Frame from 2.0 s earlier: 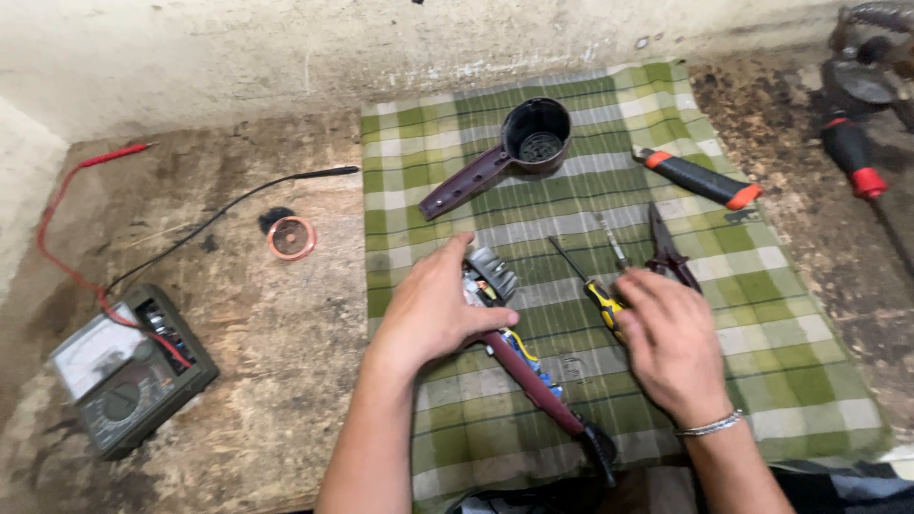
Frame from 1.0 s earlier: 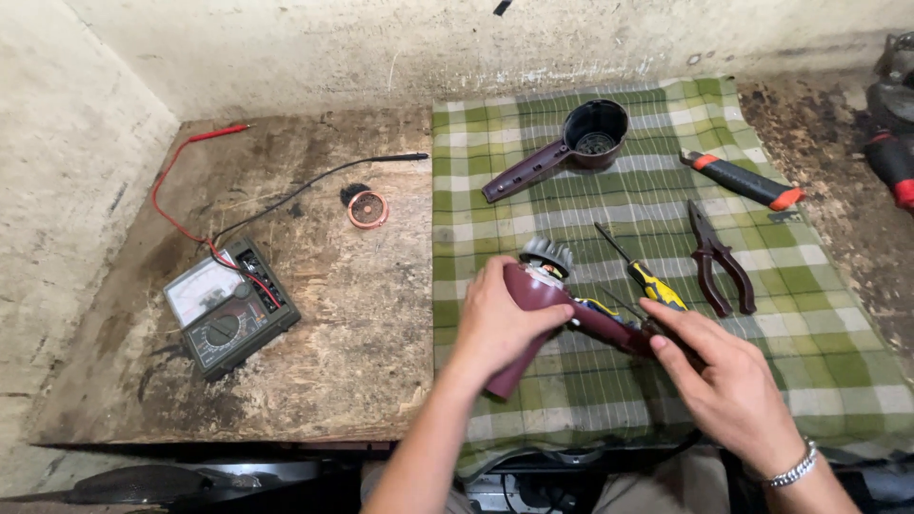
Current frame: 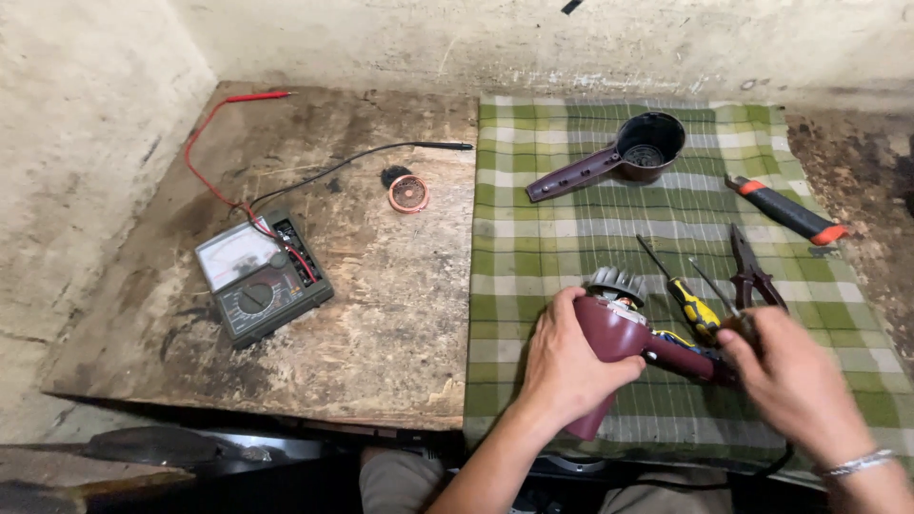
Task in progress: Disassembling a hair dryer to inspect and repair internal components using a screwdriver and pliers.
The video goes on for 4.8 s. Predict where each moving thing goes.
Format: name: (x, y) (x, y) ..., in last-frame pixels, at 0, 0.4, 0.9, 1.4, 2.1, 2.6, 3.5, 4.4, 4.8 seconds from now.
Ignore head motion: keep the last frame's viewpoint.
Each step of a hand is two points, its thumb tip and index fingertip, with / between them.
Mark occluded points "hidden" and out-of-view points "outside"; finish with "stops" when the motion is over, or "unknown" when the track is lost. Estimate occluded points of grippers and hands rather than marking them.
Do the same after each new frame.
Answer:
maroon hair dryer body: (611, 336) (622, 320) (606, 283) (653, 274) (680, 267) (663, 267) (672, 250) (657, 254) (673, 252)
gray fan impeller: (617, 286) (675, 257) (617, 219) (655, 196) (675, 183) (656, 199) (656, 172) (646, 180) (664, 166)
screwdriver with translucent amber handle: (731, 311) (842, 265) (704, 155) (894, 268) (888, 237) (841, 267) outside (846, 245) (902, 287)
needle-nose pliers with dark handles: (753, 276) (753, 276) (753, 276) (753, 276) (753, 276) (753, 276) (753, 276) (753, 276) (818, 230)
left hand: (642, 365)/(579, 291) (681, 357)/(608, 280) (689, 273)/(579, 223) (721, 248)/(600, 192) (749, 236)/(619, 172) (701, 239)/(596, 185) (719, 217)/(604, 153) (704, 229)/(593, 153) (725, 219)/(608, 140)
right hand: (724, 342)/(735, 323) (785, 273)/(791, 272) (667, 161)/(671, 153) (791, 281)/(770, 236) (746, 239)/(765, 240) (701, 281)/(714, 237) (721, 224)/(744, 229) (767, 266)/(797, 261) (797, 247)/(803, 257)

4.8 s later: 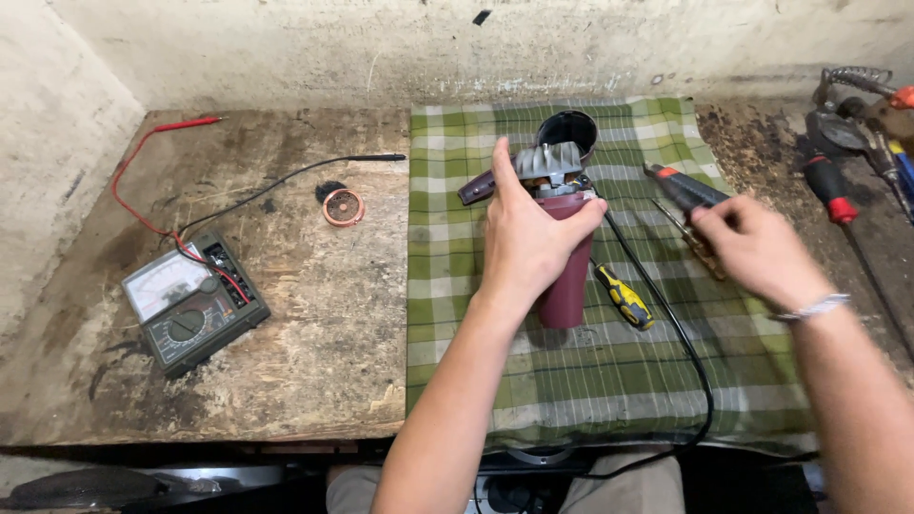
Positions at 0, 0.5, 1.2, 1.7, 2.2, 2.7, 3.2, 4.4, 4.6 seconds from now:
maroon hair dryer body: (566, 240) (581, 235) (594, 231) (570, 248) (567, 240) (581, 246) (571, 242) (565, 228) (534, 243)
gray fan impeller: (548, 161) (564, 152) (568, 144) (550, 191) (543, 189) (563, 186) (556, 189) (542, 172) (514, 167)
needle-nose pliers with dark handles: (707, 210) (649, 186) (602, 164) (589, 225) (569, 203) (603, 224) (592, 218) (675, 264) (741, 254)
left hand: (601, 205)/(501, 141) (619, 194)/(508, 130) (630, 205)/(519, 135) (589, 244)/(507, 174) (591, 231)/(506, 179) (599, 249)/(520, 169) (595, 245)/(514, 171) (589, 228)/(501, 163) (540, 235)/(483, 162)
right hand: (695, 227)/(703, 236) (651, 214)/(704, 208) (630, 189)/(647, 179) (621, 262)/(623, 249) (597, 225)/(603, 218) (613, 265)/(629, 250) (604, 257)/(616, 250) (689, 328)/(685, 286) (713, 289)/(717, 266)

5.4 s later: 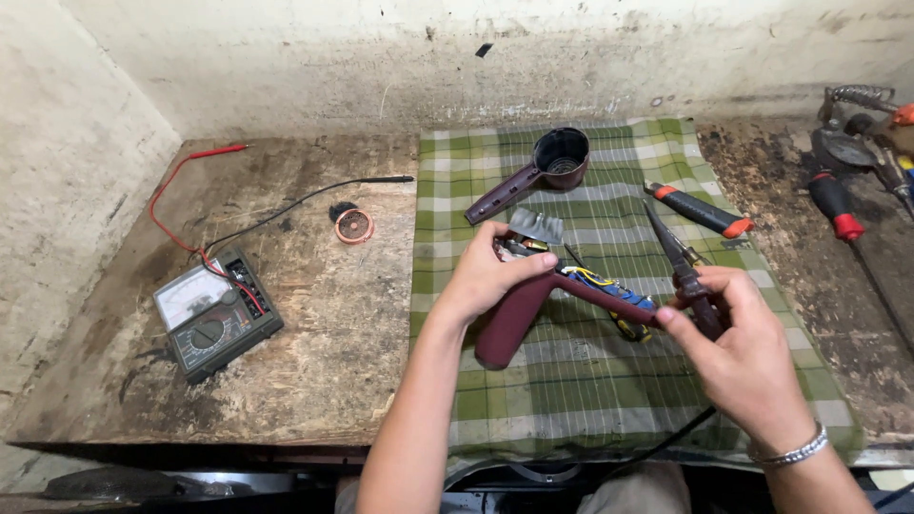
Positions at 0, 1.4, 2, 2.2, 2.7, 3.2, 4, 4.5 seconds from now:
gray fan impeller: (537, 226) (539, 233) (527, 225) (522, 225) stops
needle-nose pliers with dark handles: (684, 274) (599, 273) (574, 244) (566, 247) (564, 252) (556, 252) stops
left hand: (554, 259)/(515, 230) (522, 244)/(545, 254) (522, 241)/(538, 250) (517, 240)/(527, 249) stops
right hand: (669, 315)/(698, 283) (621, 329)/(612, 293) (591, 276)/(615, 278) (586, 275)/(603, 278) (599, 303)/(597, 296) (582, 284)/(581, 275) (593, 292)/(585, 267) (585, 286)/(599, 296)

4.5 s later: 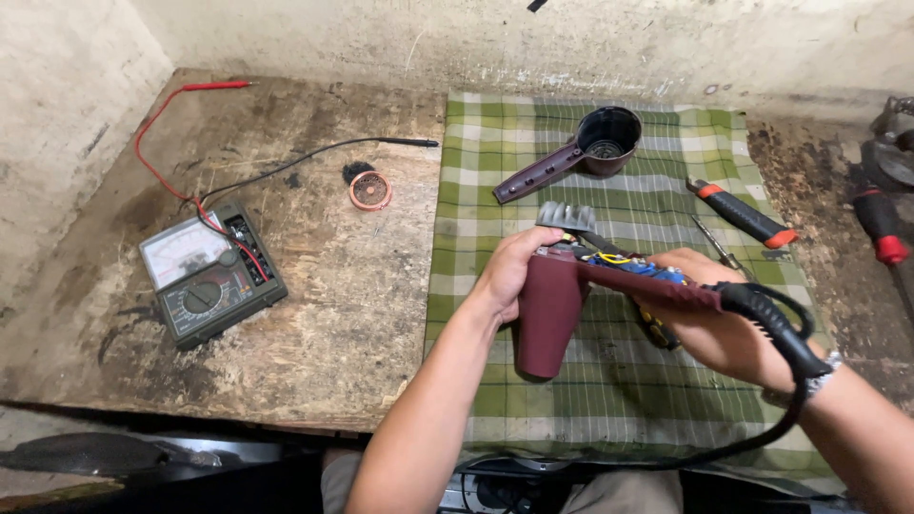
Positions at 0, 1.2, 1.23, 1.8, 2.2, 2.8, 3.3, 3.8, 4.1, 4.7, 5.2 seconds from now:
needle-nose pliers with dark handles: (606, 247) (634, 265) (633, 266) (610, 254) (601, 249) (601, 248) (609, 252) (601, 247) (599, 251) (607, 252) (616, 255)
right hand: (635, 292)/(647, 304) (685, 333)/(671, 304) (681, 332)/(670, 311) (643, 295)/(660, 301) (660, 296)/(639, 280) (638, 297)/(645, 301) (642, 295)/(659, 309) (626, 288)/(631, 294) (616, 304)/(620, 299) (625, 300)/(632, 283) (640, 306)/(640, 307)

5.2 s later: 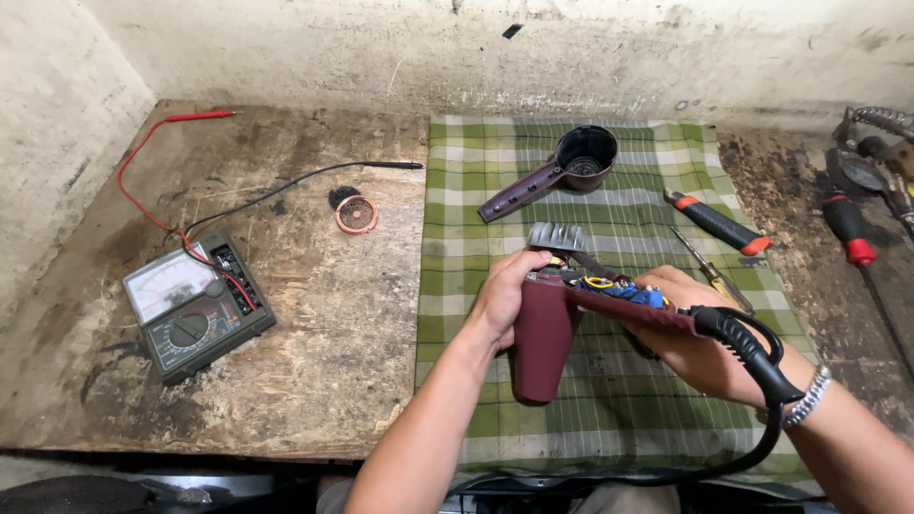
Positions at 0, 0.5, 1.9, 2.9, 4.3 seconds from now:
maroon hair dryer body: (550, 314) (548, 316) (551, 317) (549, 311) (574, 305)
gray fan impeller: (557, 238) (556, 238) (560, 235) (559, 231) outside
needle-nose pliers with dark handles: (600, 270) (598, 272) (601, 271) (600, 269) (684, 250)
left hand: (547, 255)/(548, 267) (547, 255)/(549, 267) (549, 257)/(535, 278) (546, 255)/(541, 276) (579, 279)/(583, 247)
right hand: (625, 320)/(626, 320) (621, 322)/(621, 314) (622, 313)/(623, 315) (601, 313)/(600, 312) (790, 295)/(837, 227)

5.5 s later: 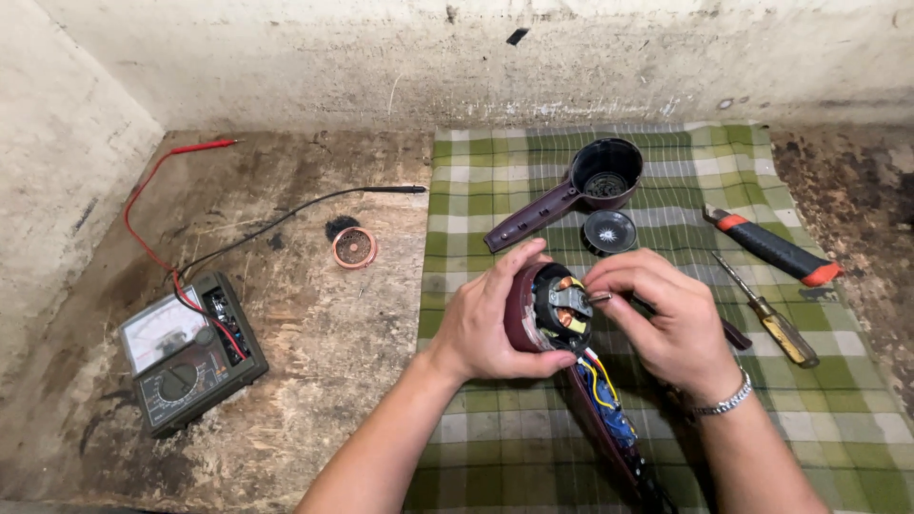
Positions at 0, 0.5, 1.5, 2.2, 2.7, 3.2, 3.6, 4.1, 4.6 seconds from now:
maroon hair dryer body: (557, 326) (558, 350) (526, 321) (527, 330) (521, 325) (525, 324) (516, 326) (507, 310) (505, 307)
black and orange utility knife: (774, 248) (774, 248) (774, 248) (774, 248) (774, 248) (774, 248) (771, 241) (615, 302) (580, 328)
left hand: (573, 361)/(539, 242) (568, 393)/(560, 257) (545, 341)/(508, 229) (550, 351)/(519, 254) (546, 345)/(509, 253) (542, 344)/(507, 254) (531, 335)/(516, 272) (530, 318)/(504, 270) (527, 317)/(500, 265)
right hand: (593, 298)/(586, 294) (596, 312)/(602, 327) (569, 298)/(558, 278) (567, 300)/(568, 300) (563, 300)/(553, 292) (556, 306)/(562, 293) (751, 250)/(769, 223) (607, 297)/(599, 257) (577, 322)/(553, 283)

